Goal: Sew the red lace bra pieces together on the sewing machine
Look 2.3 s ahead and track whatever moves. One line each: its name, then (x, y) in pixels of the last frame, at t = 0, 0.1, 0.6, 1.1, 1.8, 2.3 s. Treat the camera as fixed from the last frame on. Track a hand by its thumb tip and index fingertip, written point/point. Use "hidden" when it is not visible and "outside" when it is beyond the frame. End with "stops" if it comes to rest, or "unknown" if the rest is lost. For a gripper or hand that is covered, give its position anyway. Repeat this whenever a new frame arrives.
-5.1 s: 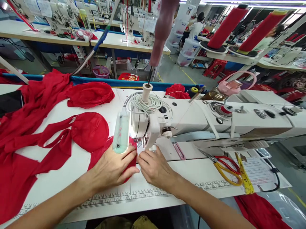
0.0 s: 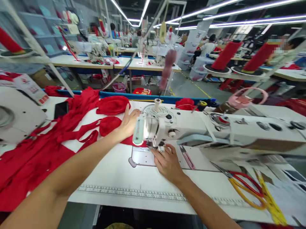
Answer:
long red fabric band: (86, 135) (86, 135) (86, 135) (86, 135) (81, 137) (47, 97)
left hand: (136, 118)/(141, 117) (129, 121)/(134, 119) (111, 118)/(111, 114) (108, 111)/(107, 105) (91, 119)/(89, 115) (18, 59)/(17, 62)

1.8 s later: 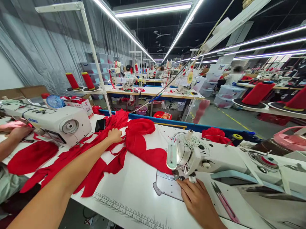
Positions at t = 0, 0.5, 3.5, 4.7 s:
long red fabric band: (116, 149) (112, 118) (159, 201) (173, 184)
left hand: (124, 135)/(122, 132) (101, 95)/(99, 96) (178, 201)/(185, 210) (173, 206)/(173, 185)

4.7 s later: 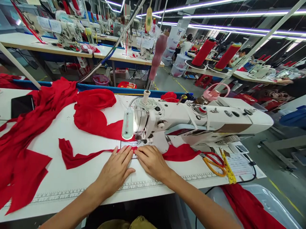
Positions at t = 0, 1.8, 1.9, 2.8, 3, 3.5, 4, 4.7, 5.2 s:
long red fabric band: (134, 151) (133, 147) (132, 147) (134, 149) (134, 149) (134, 146) (136, 146) (134, 144) (132, 142)
left hand: (134, 168)/(134, 151) (127, 130)/(126, 131) (125, 129)/(124, 133) (128, 147)/(128, 152) (128, 147)/(130, 151) (126, 143)/(132, 144) (122, 145)/(131, 145) (127, 133)/(129, 132) unknown
right hand: (139, 155)/(135, 153) (140, 148)/(135, 145) (140, 148)/(135, 146) (138, 147)/(138, 147) (138, 147)/(138, 145) (139, 142)/(138, 144) (138, 143)/(139, 146) (143, 145)/(134, 144) (144, 145)/(134, 143)

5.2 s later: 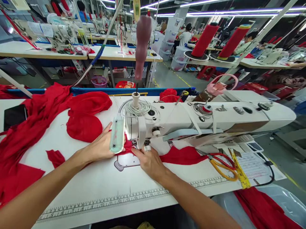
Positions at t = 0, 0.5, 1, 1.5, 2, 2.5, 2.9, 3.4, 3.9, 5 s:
long red fabric band: (129, 148) (130, 150) (132, 151) stops
right hand: (142, 151)/(132, 148) (142, 152)/(131, 148) (141, 153)/(132, 152) (143, 151)/(134, 149) (146, 153)/(134, 149) (146, 154)/(137, 149) (146, 154)/(136, 150) (146, 156)/(136, 150) stops

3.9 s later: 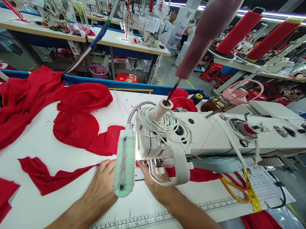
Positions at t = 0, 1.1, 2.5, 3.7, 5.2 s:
left hand: (123, 177)/(125, 180) (127, 175)/(128, 177) (129, 175)/(135, 168) (131, 174)/(131, 167) (129, 174)/(131, 168)
right hand: (152, 169)/(138, 159) (151, 170)/(137, 160) (151, 167)/(140, 163) (142, 163)/(143, 160) (149, 166)/(138, 159)

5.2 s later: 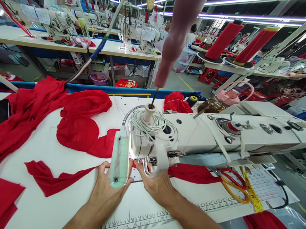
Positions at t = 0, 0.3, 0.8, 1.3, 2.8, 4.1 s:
left hand: (128, 175)/(130, 169) (129, 174)/(129, 174) (129, 174)/(128, 175) (131, 175)/(129, 168) (114, 166)/(117, 169) (128, 171)/(133, 166)
right hand: (148, 167)/(136, 161) (148, 167)/(136, 159) (146, 167)/(135, 159) (141, 166)/(135, 159) (141, 167)/(136, 165) (144, 168)/(136, 165)

